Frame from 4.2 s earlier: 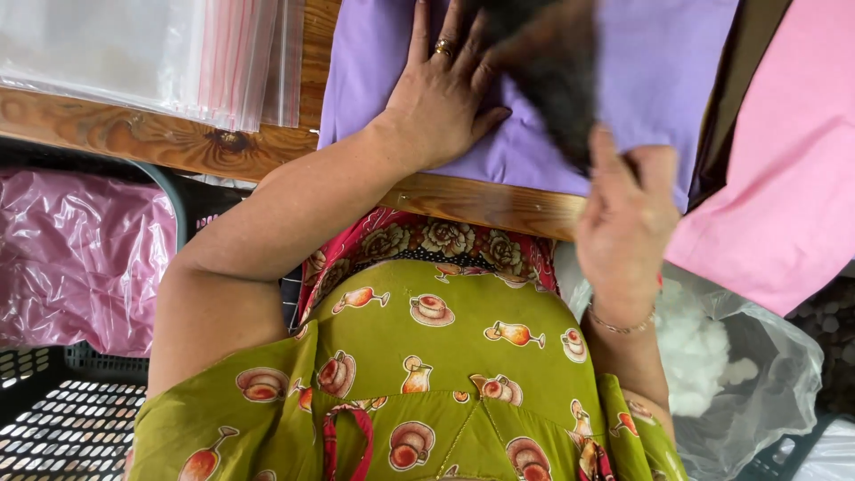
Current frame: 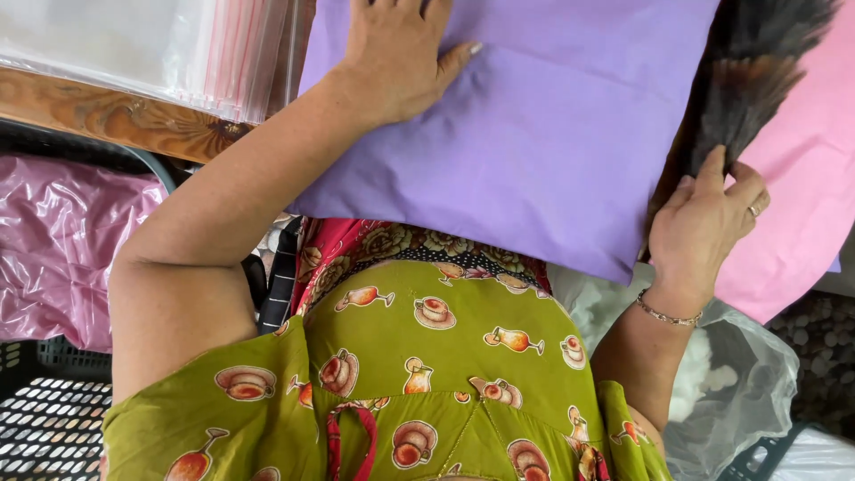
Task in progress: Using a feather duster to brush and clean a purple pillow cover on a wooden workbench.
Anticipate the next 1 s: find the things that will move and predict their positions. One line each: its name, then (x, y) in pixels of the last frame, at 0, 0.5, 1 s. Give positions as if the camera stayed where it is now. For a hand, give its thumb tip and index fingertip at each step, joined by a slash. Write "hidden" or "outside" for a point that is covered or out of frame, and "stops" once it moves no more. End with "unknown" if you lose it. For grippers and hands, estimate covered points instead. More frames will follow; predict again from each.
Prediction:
purple pillow cover: (508, 120) (501, 114) (537, 109)
right hand: (696, 184)/(720, 149) (624, 155)/(654, 111) (617, 199)/(666, 148)

